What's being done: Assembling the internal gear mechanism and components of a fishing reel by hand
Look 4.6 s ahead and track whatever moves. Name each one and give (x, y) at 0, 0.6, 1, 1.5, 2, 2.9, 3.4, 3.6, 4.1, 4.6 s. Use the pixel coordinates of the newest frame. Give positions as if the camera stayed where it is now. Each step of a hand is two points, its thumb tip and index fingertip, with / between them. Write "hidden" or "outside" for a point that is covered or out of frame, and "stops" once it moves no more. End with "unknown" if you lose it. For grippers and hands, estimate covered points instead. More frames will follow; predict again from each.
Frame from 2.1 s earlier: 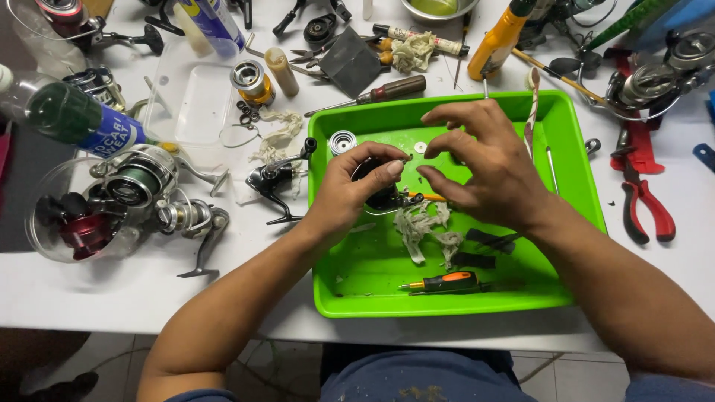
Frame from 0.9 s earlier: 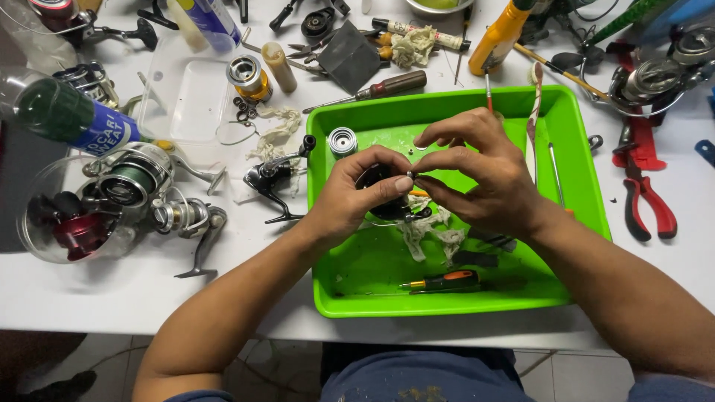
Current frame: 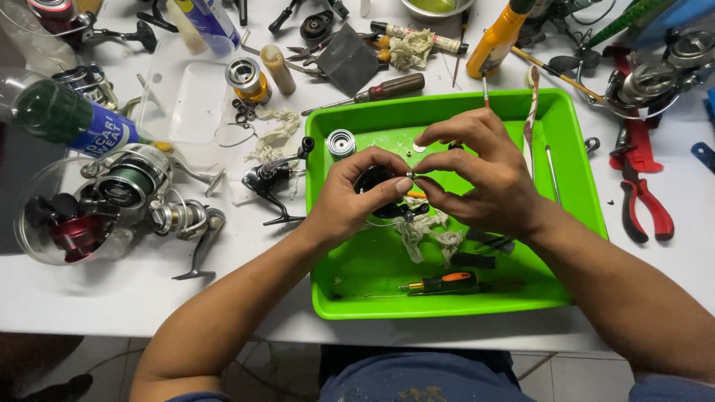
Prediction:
black reel rotor with wire bail: (382, 194) (380, 191) (383, 199) (386, 204) (388, 210) (389, 208) (384, 201) (385, 203) stops
small silver line roller: (410, 175) (409, 180) (408, 191) (410, 198) (414, 206) (415, 205) (409, 188) (409, 190) (410, 193) (409, 197)
left hand: (407, 185)/(407, 169) (407, 190)/(406, 176) (410, 196)/(409, 186) (412, 202)/(410, 193) (404, 212)/(405, 206) (408, 210)/(410, 205) (409, 196)/(400, 199) (408, 195)/(403, 199) (408, 198)/(402, 202) (405, 204)/(405, 204)
right hand: (418, 167)/(417, 167) (415, 173)/(414, 172) (413, 183)/(409, 182) (411, 192)/(410, 188) (415, 203)/(416, 197) (411, 204)/(418, 197) (412, 188)/(420, 178) (415, 184)/(417, 179) (415, 185)/(418, 183) (415, 189)/(415, 187)

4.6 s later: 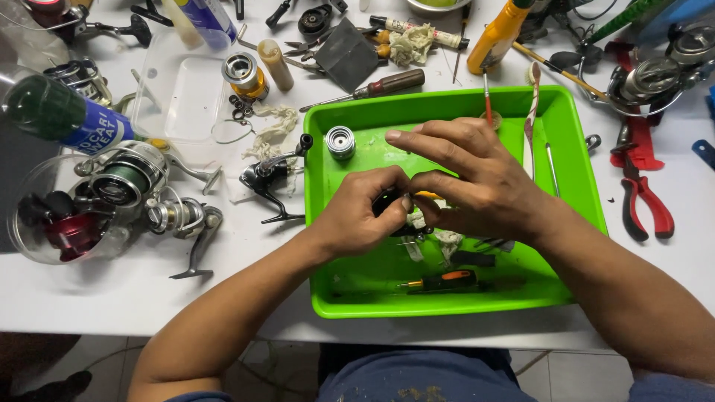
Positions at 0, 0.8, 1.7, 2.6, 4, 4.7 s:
black reel rotor with wire bail: (388, 205) (390, 210) (397, 226) (392, 214) hidden hidden
left hand: (405, 202)/(405, 202) (407, 208)/(402, 214) (405, 227)/(426, 232) (409, 211)/(396, 215) (410, 192)/(409, 186) (413, 195)/(414, 186)
right hand: (415, 188)/(415, 186) (407, 200)/(411, 189) (411, 219)/(418, 214) (410, 203)/(415, 197) (413, 182)/(417, 188) (412, 186)/(418, 186)

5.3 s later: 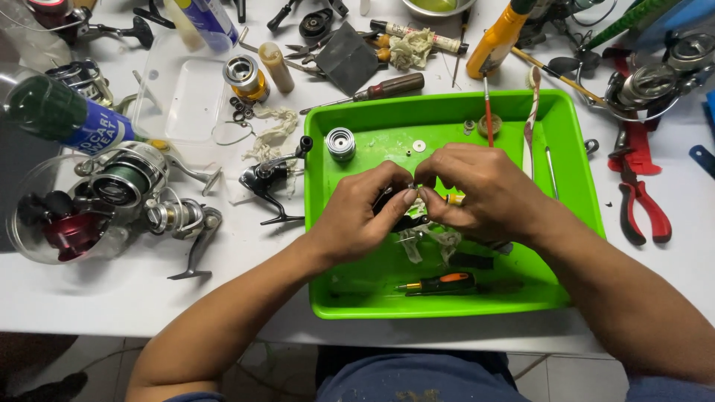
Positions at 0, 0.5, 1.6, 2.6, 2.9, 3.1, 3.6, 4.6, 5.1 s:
left hand: (412, 192)/(414, 186) (414, 197)/(415, 192) (408, 191)/(411, 186) (411, 191)/(416, 183) (412, 189)/(419, 178) (410, 186)/(417, 171) (414, 191)/(417, 176) (417, 201)/(419, 182) (413, 199)/(412, 183)

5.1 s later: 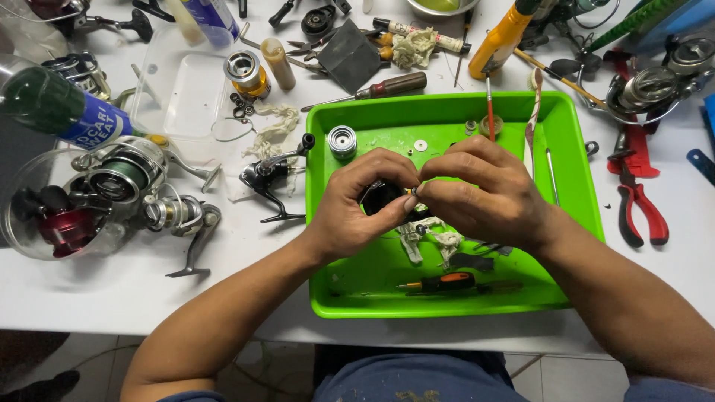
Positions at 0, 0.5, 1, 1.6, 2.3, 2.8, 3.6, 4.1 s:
black reel rotor with wire bail: (383, 200) (383, 200) (382, 199) (383, 198) (388, 202) (373, 180) (379, 190) (364, 177)
left hand: (418, 199)/(417, 182) (418, 198)/(415, 181) (415, 190)/(417, 179) (414, 191)/(413, 183) (415, 195)/(412, 189) (385, 153)/(389, 152) (401, 170)/(401, 165) (353, 135)/(376, 138)
right hand: (415, 184)/(418, 194) (419, 182)/(413, 192) (423, 173)/(421, 186) (421, 173)/(415, 181) (416, 188)/(414, 183) (436, 160)/(435, 152) (408, 171)/(405, 163) (429, 171)/(428, 162)

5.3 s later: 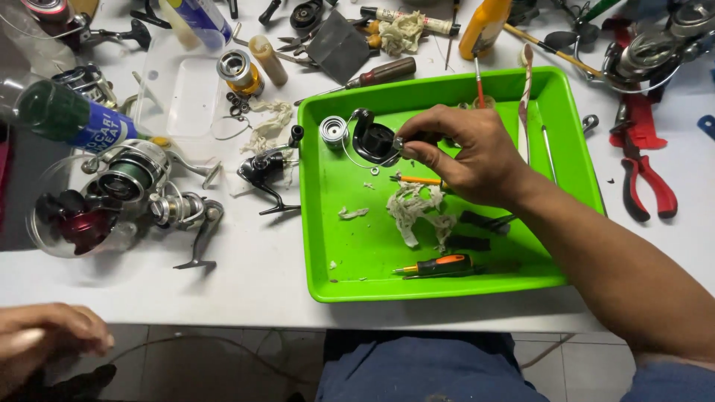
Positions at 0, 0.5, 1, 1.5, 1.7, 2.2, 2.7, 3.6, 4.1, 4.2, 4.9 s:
black reel rotor with wire bail: (377, 142) (383, 137) (382, 136) (389, 148) (388, 158) (390, 172) (362, 159) (381, 185) (385, 174) (385, 173) (382, 164)
small silver line roller: (398, 143) (401, 138) (400, 137) (401, 151) (391, 149) (362, 145) (331, 140) (380, 175) (403, 174) (404, 175) (398, 175)
left hand: (54, 334)/(101, 337) (259, 377)/(256, 370) unknown
right hand: (405, 150)/(402, 136) (405, 142)/(399, 128) (407, 139)/(398, 117) (411, 152)/(403, 121) (409, 161)/(401, 130) (415, 175)/(415, 128) (422, 138)/(418, 127) (410, 135)/(414, 127) (411, 167)/(409, 157) (413, 165)/(411, 155) (416, 166)/(416, 151)

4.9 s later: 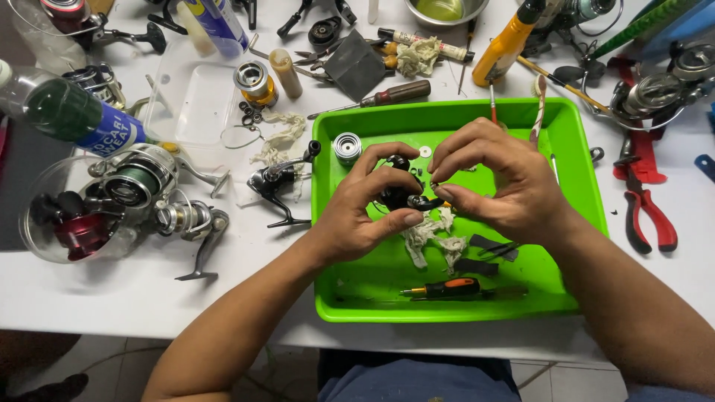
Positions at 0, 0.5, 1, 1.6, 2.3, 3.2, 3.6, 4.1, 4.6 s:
black reel rotor with wire bail: (399, 189) (396, 188) (388, 184) stops
left hand: (419, 218)/(420, 189) (417, 226)/(431, 193) (416, 217)/(421, 184) (412, 221)/(417, 179) (414, 224)/(413, 178) stops
right hand: (435, 194)/(436, 178) (460, 179)/(452, 179) (428, 198)/(430, 187) (417, 203)/(426, 193) (419, 197)/(423, 191) (425, 192)/(432, 191) stops

